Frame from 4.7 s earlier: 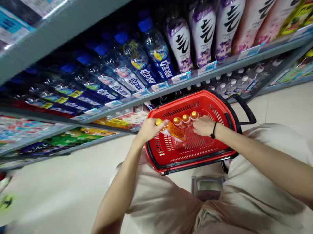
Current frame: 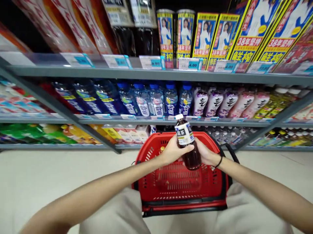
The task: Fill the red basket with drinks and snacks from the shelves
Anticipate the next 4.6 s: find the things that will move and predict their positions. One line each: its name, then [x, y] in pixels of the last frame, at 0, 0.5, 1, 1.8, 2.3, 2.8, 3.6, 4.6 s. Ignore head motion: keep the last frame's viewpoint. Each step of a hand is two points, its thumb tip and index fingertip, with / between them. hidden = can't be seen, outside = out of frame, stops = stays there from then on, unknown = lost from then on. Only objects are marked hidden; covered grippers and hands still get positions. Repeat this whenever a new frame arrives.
dark oolong tea bottle with white cap: [188, 142] [187, 144] [182, 150] [185, 156] stops
left hand: [196, 147]/[188, 138] [192, 151]/[187, 137] [186, 152]/[182, 133] [187, 170]/[188, 148] [187, 170]/[189, 148] [188, 165]/[188, 144] [184, 153]/[183, 142] [185, 153]/[184, 144]
right hand: [188, 137]/[178, 144] [187, 140]/[178, 143] [186, 148]/[174, 166] [182, 151]/[178, 154] [183, 152]/[180, 156] unknown

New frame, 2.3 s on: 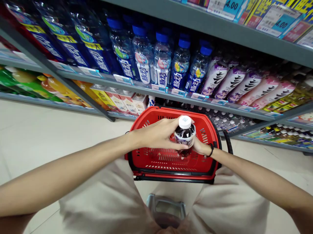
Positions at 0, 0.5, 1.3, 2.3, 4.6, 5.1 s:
left hand: [188, 148]/[192, 127] [189, 144]/[193, 123] [187, 131]/[186, 120] [188, 132]/[187, 122] [188, 127]/[185, 120] [188, 127]/[184, 120]

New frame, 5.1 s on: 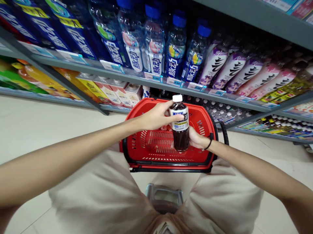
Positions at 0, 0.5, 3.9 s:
dark oolong tea bottle with white cap: [180, 124] [180, 124] [183, 135]
left hand: [184, 118]/[180, 111] [183, 119]/[180, 112] [191, 138]/[188, 122]

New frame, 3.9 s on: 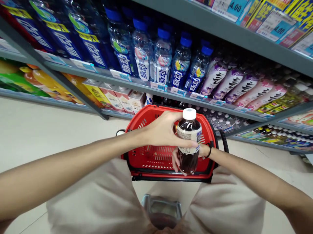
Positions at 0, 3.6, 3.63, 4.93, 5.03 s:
left hand: [197, 146]/[193, 130] [188, 150]/[186, 134] [187, 150]/[185, 134] [187, 149]/[183, 135] [187, 150]/[183, 135]

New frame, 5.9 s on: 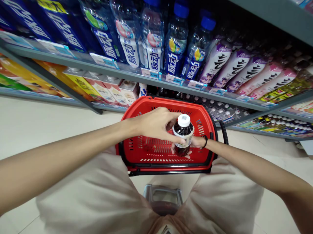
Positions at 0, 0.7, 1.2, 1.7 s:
dark oolong tea bottle with white cap: [182, 136] [177, 128] stops
left hand: [184, 143]/[180, 128] [182, 118]/[173, 117] [183, 114]/[170, 116] [181, 122]/[171, 120]
right hand: [176, 132]/[174, 154] [178, 123]/[165, 137] [178, 123]/[170, 143] [177, 124]/[173, 134]

